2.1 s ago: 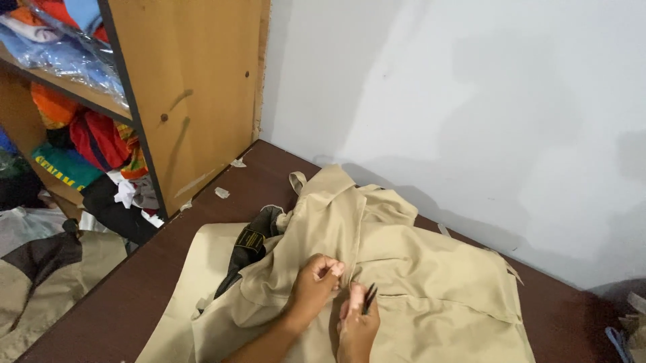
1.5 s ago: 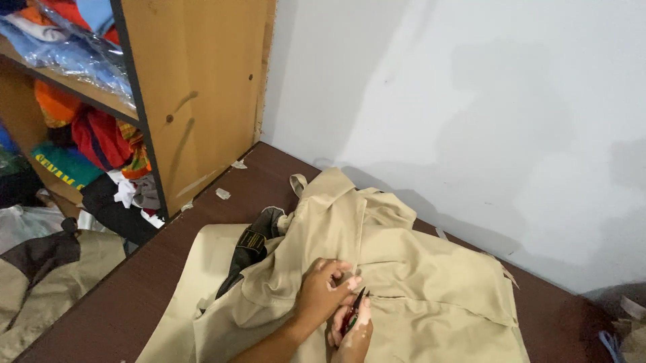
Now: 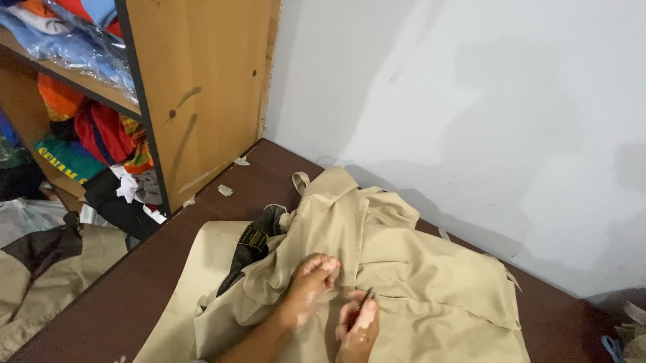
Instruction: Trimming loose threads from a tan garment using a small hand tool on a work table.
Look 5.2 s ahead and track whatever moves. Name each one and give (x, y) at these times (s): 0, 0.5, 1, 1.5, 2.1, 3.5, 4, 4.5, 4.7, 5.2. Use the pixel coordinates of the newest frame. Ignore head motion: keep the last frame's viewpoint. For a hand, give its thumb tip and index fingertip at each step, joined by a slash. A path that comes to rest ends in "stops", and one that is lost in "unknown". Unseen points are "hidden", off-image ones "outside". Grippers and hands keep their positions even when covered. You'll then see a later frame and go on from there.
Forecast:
tan shirt: (363, 266) (365, 289) (365, 289) (365, 289) (371, 284) (390, 305) (386, 307) (374, 296) (367, 295) (368, 298)
small black thread snips: (364, 302) (359, 306) (367, 296) (448, 359) outside outside outside outside outside outside
left hand: (335, 263)/(335, 271) (262, 325)/(270, 315) unknown
right hand: (370, 300)/(348, 296) (372, 294)/(345, 297) (370, 297)/(339, 303) (442, 347)/(432, 344) (469, 359)/(461, 358) outside/(507, 361) outside outside/(467, 357) (458, 358)/(457, 351) (447, 358)/(442, 358)

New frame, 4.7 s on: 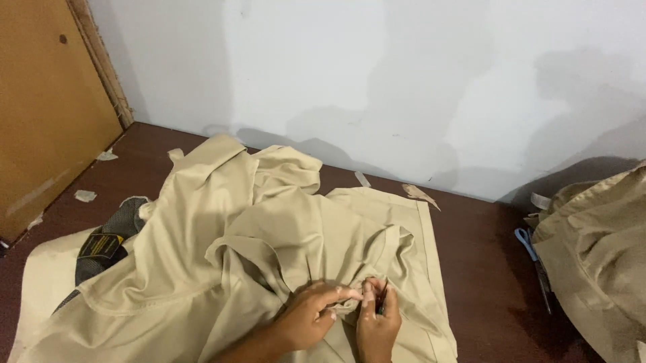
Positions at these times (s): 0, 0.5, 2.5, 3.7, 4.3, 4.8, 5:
small black thread snips: (381, 299) (366, 304) (397, 298) (375, 302) (363, 308) (356, 317) (357, 321)
left hand: (329, 315)/(361, 298) (339, 303)/(352, 283) unknown
right hand: (370, 289)/(370, 283) (356, 294)/(352, 295) (380, 291)/(373, 271) (354, 293)/(356, 291) (347, 299)/(341, 308) (339, 308)/(338, 323) (338, 307)/(342, 298)

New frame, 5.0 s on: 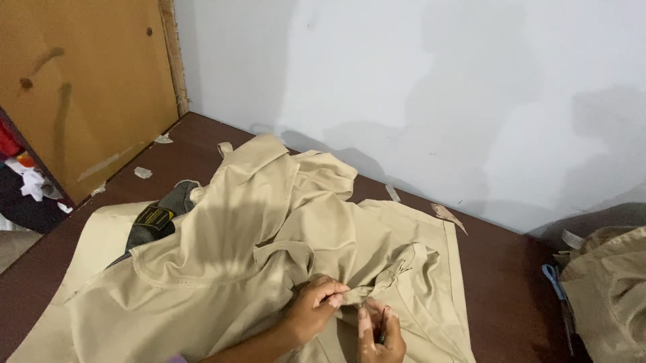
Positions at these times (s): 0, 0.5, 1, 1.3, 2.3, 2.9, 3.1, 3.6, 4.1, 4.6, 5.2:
small black thread snips: (381, 327) (350, 335) (365, 314) (365, 316) (365, 316) (362, 325) (358, 336) (391, 315) (398, 316) (411, 310) (373, 325)
left hand: (340, 296)/(349, 290) (345, 300)/(351, 294) (343, 292)/(350, 290) (344, 294)/(352, 293) (344, 299)/(353, 296) (342, 310)/(358, 299) (341, 307)/(356, 302) (341, 320)/(355, 314) (348, 321)/(349, 314) (343, 321)/(354, 311) (346, 313)/(351, 308)
right hand: (363, 310)/(367, 303) (336, 328)/(337, 323) (357, 310)/(365, 308) (357, 311)/(366, 309) (359, 310)/(366, 310) (354, 319)/(353, 311) (343, 327)/(345, 334) (379, 305)/(379, 310) (374, 306)/(400, 299) (385, 302)/(399, 298) (361, 314)/(361, 312)

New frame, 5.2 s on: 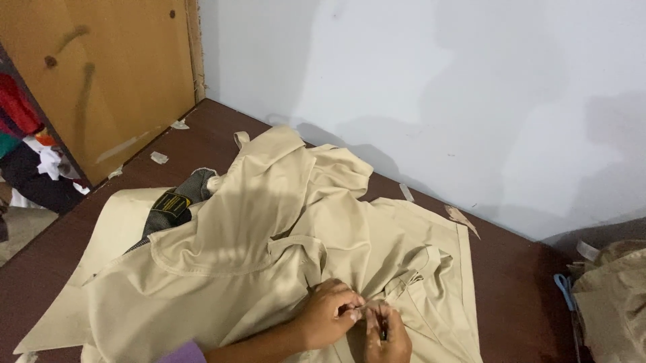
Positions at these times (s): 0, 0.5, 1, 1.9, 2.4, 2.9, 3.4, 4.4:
small black thread snips: (383, 325) (351, 342) (384, 326) (377, 319) (381, 323) (356, 352) (372, 342) (383, 332)
right hand: (371, 313)/(371, 311) (337, 336)/(335, 333) (375, 319)/(379, 310) (368, 315)/(370, 322) (371, 318)/(376, 312) (341, 346)/(336, 342) (365, 335)/(356, 336) (363, 314)/(370, 310)

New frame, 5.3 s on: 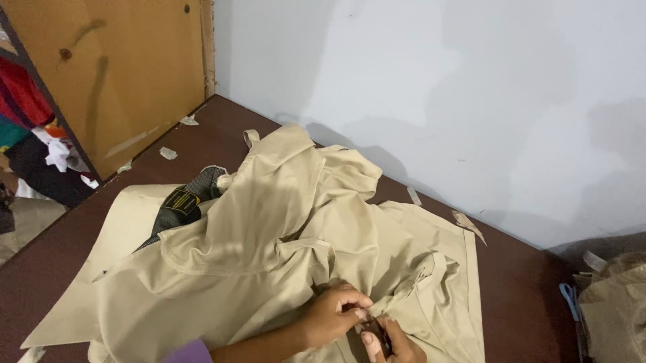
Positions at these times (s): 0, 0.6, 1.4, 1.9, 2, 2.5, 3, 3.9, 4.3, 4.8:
small black thread snips: (380, 336) (417, 326) (390, 338) (374, 348) (380, 340) (392, 329) (390, 329) (389, 331) stops
left hand: (362, 311)/(372, 306) (363, 332)/(373, 327) (364, 313)/(373, 310) stops
right hand: (369, 332)/(371, 327) (403, 313)/(403, 321) (380, 327)/(375, 315) (355, 344)/(358, 335) (366, 337)/(370, 327) (386, 327)/(392, 320) (383, 327)/(388, 321) (381, 330)/(388, 324) stops

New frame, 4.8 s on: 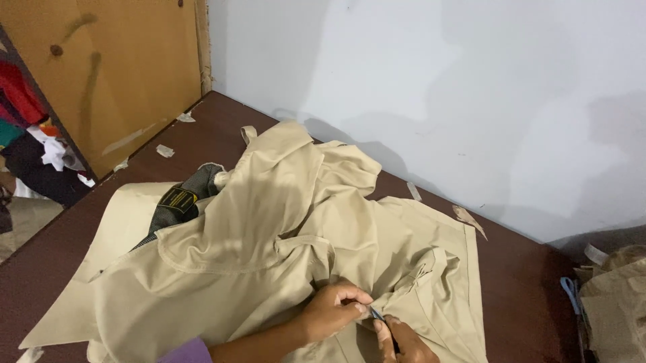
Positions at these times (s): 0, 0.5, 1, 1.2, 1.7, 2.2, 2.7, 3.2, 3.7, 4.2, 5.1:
small black thread snips: (385, 326) (393, 321) (387, 323) (377, 323) (378, 323) (381, 323) (413, 321) (405, 323) (366, 344) (395, 328) (376, 340)
left hand: (364, 305)/(373, 302) (364, 307)/(373, 303) (363, 309)/(373, 305) (360, 309)/(371, 305) (362, 308)/(371, 307) (362, 312)/(372, 308) (363, 341)/(378, 331) (365, 332)/(378, 324) (370, 318)/(379, 312) (354, 282)/(359, 283) (374, 319)/(367, 311)
right hand: (379, 321)/(383, 320) (385, 319)/(387, 319) (375, 322)/(390, 311) (363, 328)/(382, 315) (365, 325)/(383, 314) (367, 322)/(385, 312) (400, 310)/(406, 318) (395, 315)/(398, 326) (362, 347)/(360, 319) (381, 317)/(400, 295) (371, 335)/(361, 319)

